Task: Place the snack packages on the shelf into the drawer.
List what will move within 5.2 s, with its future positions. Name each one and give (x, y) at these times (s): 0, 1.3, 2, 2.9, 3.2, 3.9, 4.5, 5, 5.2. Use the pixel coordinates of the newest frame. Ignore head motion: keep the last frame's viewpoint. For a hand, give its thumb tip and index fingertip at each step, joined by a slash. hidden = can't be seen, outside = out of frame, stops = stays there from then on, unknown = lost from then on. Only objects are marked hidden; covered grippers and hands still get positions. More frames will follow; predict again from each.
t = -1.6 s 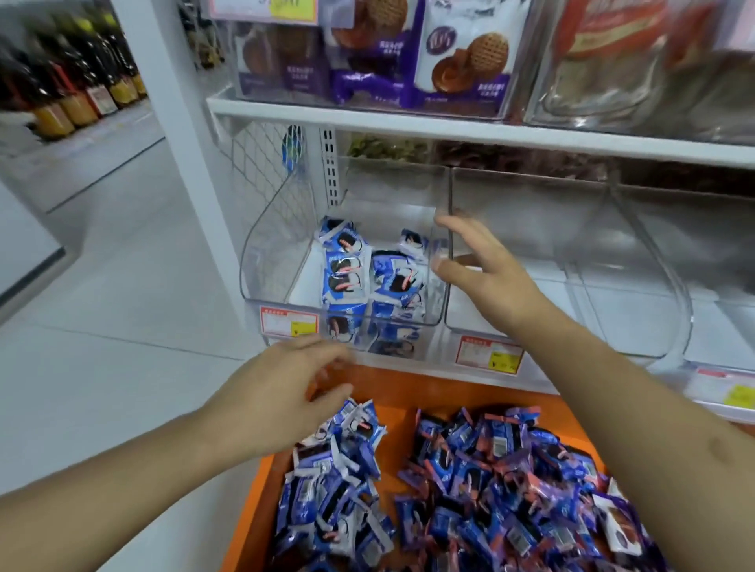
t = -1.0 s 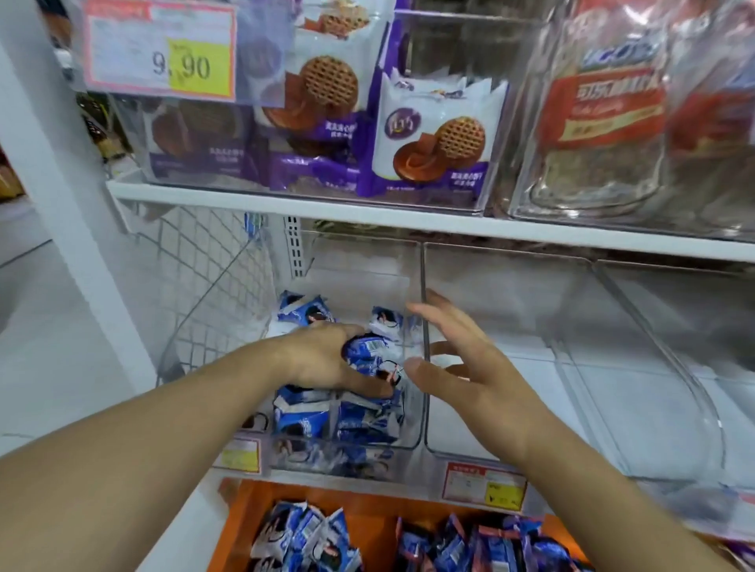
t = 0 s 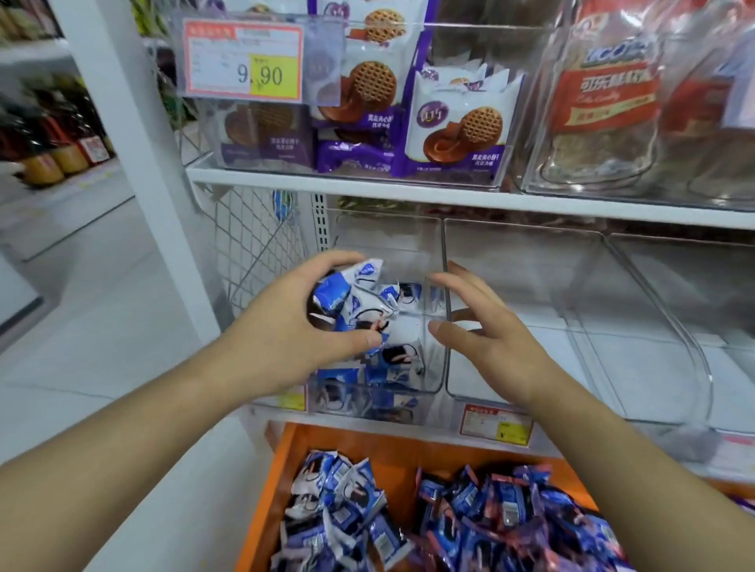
bunch of blue and white cookie packets: (399, 360) (400, 359) (387, 355) (335, 497) hidden hidden hidden hidden hidden
blue and white cookie packet: (408, 295) (408, 295) (408, 295) (408, 295) (408, 295) (392, 313) (377, 432) (307, 501) hidden
left hand: (382, 343)/(376, 269) (422, 389)/(418, 344) (400, 336)/(403, 326) (343, 489)/(350, 473) (397, 310)/(400, 295) (394, 326)/(403, 303) (372, 457)/(387, 412) (319, 524)/(320, 489) (300, 443)/(311, 421)

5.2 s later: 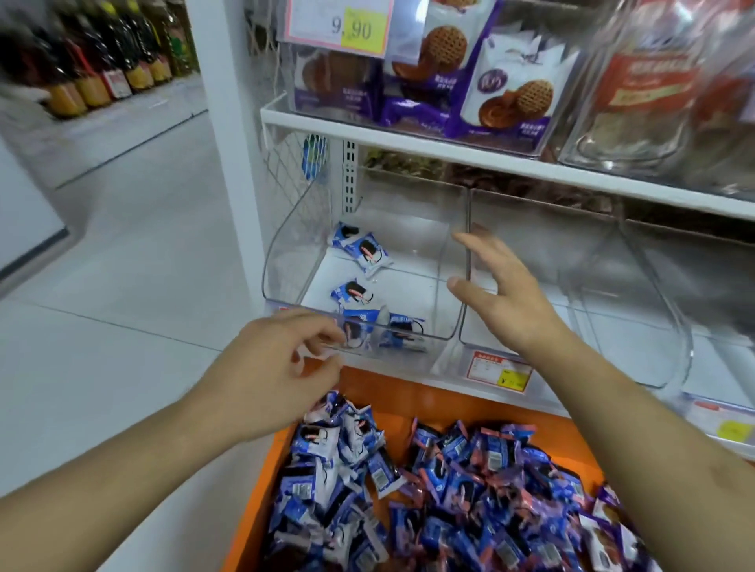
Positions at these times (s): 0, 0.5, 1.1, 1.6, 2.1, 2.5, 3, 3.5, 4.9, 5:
blue and white cookie packet: (353, 294) (354, 296) (369, 276) (329, 458) hidden hidden hidden hidden hidden hidden
pair of blue and white cookie packets: (361, 248) (361, 248) (361, 248) (361, 248) (361, 248) (349, 238) (363, 237) (318, 483) hidden hidden
blue and white cookie packet: (403, 331) (403, 331) (403, 331) (403, 331) (403, 331) (403, 331) (403, 331) (403, 331) (331, 295) (325, 299)
left hand: (339, 358)/(348, 343) (303, 341)/(321, 293) (296, 343)/(319, 292) (295, 352)/(317, 294) (296, 353)/(318, 295) (295, 347)/(322, 294) (297, 341)/(320, 288) (298, 358)/(319, 295) (268, 342)/(298, 297) (268, 343)/(297, 295)
right hand: (450, 282)/(454, 235) (339, 313)/(327, 289) (358, 260)/(358, 252) (306, 469)/(301, 451) (333, 364)/(312, 334) (339, 257)/(346, 211) (351, 247)/(349, 224) (296, 509)/(297, 444) (343, 297)/(328, 275) (327, 304)/(320, 288)

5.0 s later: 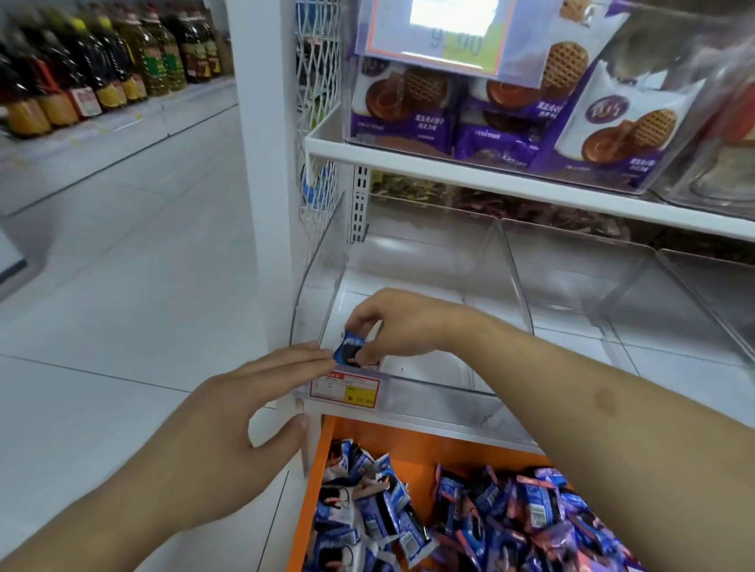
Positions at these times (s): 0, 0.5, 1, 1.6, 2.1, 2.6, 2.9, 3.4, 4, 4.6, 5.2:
blue and white cookie packet: (352, 349) (349, 352) (426, 487) hidden hidden hidden hidden hidden hidden hidden hidden
pile of blue and white cookie packets: (363, 509) (363, 509) (363, 509) (363, 509) (363, 509) (363, 509) (363, 509) (363, 509) (363, 509) outside outside
pile of blue and pink cookie packets: (519, 521) (519, 521) (519, 521) (519, 521) outside outside outside outside outside outside outside
left hand: (302, 420)/(342, 361) (308, 420)/(343, 363) (331, 425)/(355, 360) (498, 496)/(522, 420) outside outside outside/(540, 529) (567, 568)/(562, 519) outside/(463, 512) outside/(434, 520) outside/(420, 530)
right hand: (357, 356)/(345, 336) (362, 367)/(351, 353) (438, 515)/(425, 458) outside/(538, 530) outside outside outside/(640, 544) outside/(582, 546) outside/(471, 533) outside/(451, 500) outside/(440, 546)

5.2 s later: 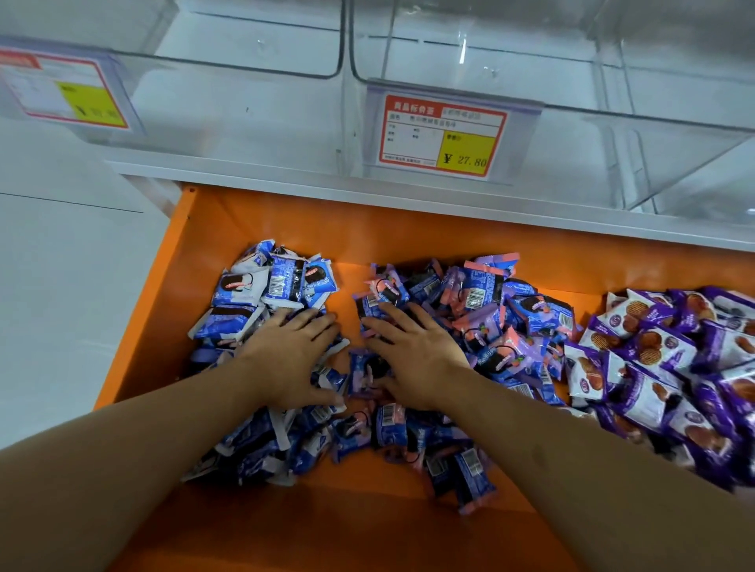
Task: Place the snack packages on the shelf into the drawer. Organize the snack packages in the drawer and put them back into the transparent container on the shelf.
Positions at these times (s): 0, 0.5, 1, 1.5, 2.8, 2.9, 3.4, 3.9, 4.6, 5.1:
pile of blue and white cookie packets: (262, 360) (261, 359) (262, 361) (260, 350) (299, 322) stops
pile of blue and pink cookie packets: (454, 360) (458, 361) (459, 362) (464, 362) (464, 353) (461, 354) (446, 346) (445, 356) stops
pile of purple and white snack packets: (667, 372) (667, 372) (667, 372) (667, 372) (707, 409) (704, 412) (723, 411) (707, 404) outside (750, 412)
left hand: (346, 396)/(341, 318) (328, 392)/(336, 318) (329, 394)/(335, 320) (381, 389)/(380, 311) (623, 413)/(616, 362) (627, 426)/(623, 371) (606, 447)/(609, 400) (564, 432)/(588, 383) (560, 426)/(585, 381) (555, 427)/(577, 383)
right hand: (373, 376)/(362, 331) (371, 401)/(356, 375) (379, 436)/(351, 418) (414, 419)/(378, 384) (658, 381)/(663, 324) (715, 380)/(731, 321) (705, 391)/(702, 356) (602, 446)/(577, 404) (665, 401)/(646, 348) (650, 428)/(617, 389)

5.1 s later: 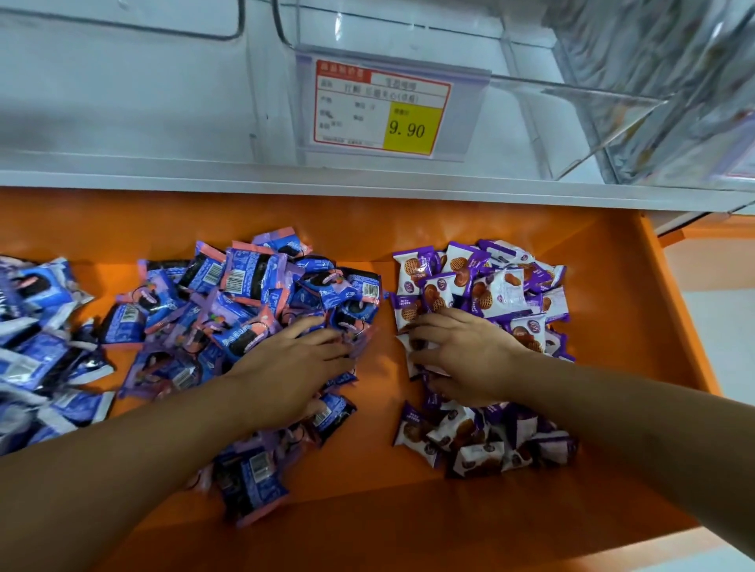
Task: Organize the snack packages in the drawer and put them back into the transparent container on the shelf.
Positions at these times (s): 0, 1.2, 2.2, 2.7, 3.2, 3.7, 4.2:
pile of blue and pink cookie packets: (248, 351) (261, 363) (277, 284) stops
pile of purple and white snack packets: (484, 354) (336, 230) stops
left hand: (335, 406)/(361, 355) (260, 358)/(276, 298) unknown
right hand: (428, 384)/(405, 352) (331, 310)/(321, 278) unknown

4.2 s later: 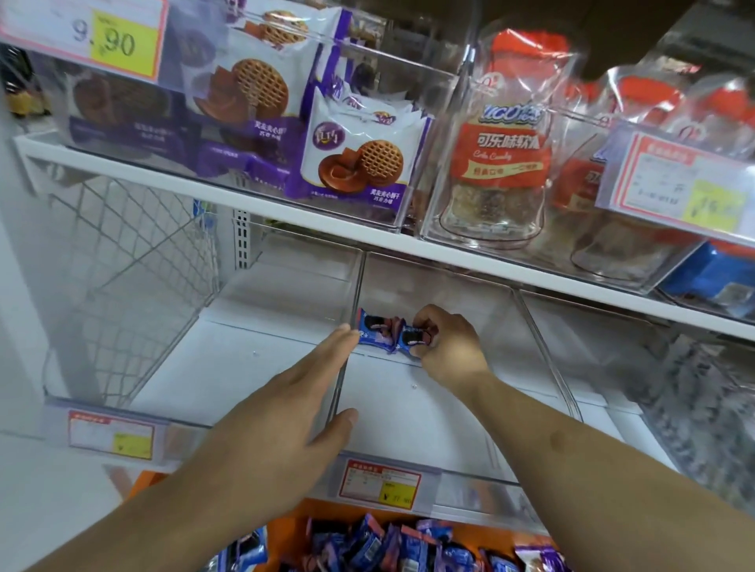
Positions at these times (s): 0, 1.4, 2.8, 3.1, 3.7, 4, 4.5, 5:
pile of blue and pink cookie packets: (401, 546) (401, 546) outside outside outside stops
blue and pink cookie packet: (414, 337) hidden (429, 341) stops
blue and pink cookie packet: hidden hidden hidden hidden outside outside (476, 551) (479, 552)
blue and pink cookie packet: hidden hidden hidden (417, 569) outside outside (546, 561) (580, 547)
left hand: (362, 409)/(358, 319) (362, 408)/(357, 317) outside outside outside outside (471, 561)/(484, 514) outside/(471, 518)
right hand: (418, 349)/(416, 329) (386, 334)/(390, 323) outside/(424, 526) outside/(430, 533) outside/(440, 558) outside outside/(522, 556) (611, 556)/(563, 542)

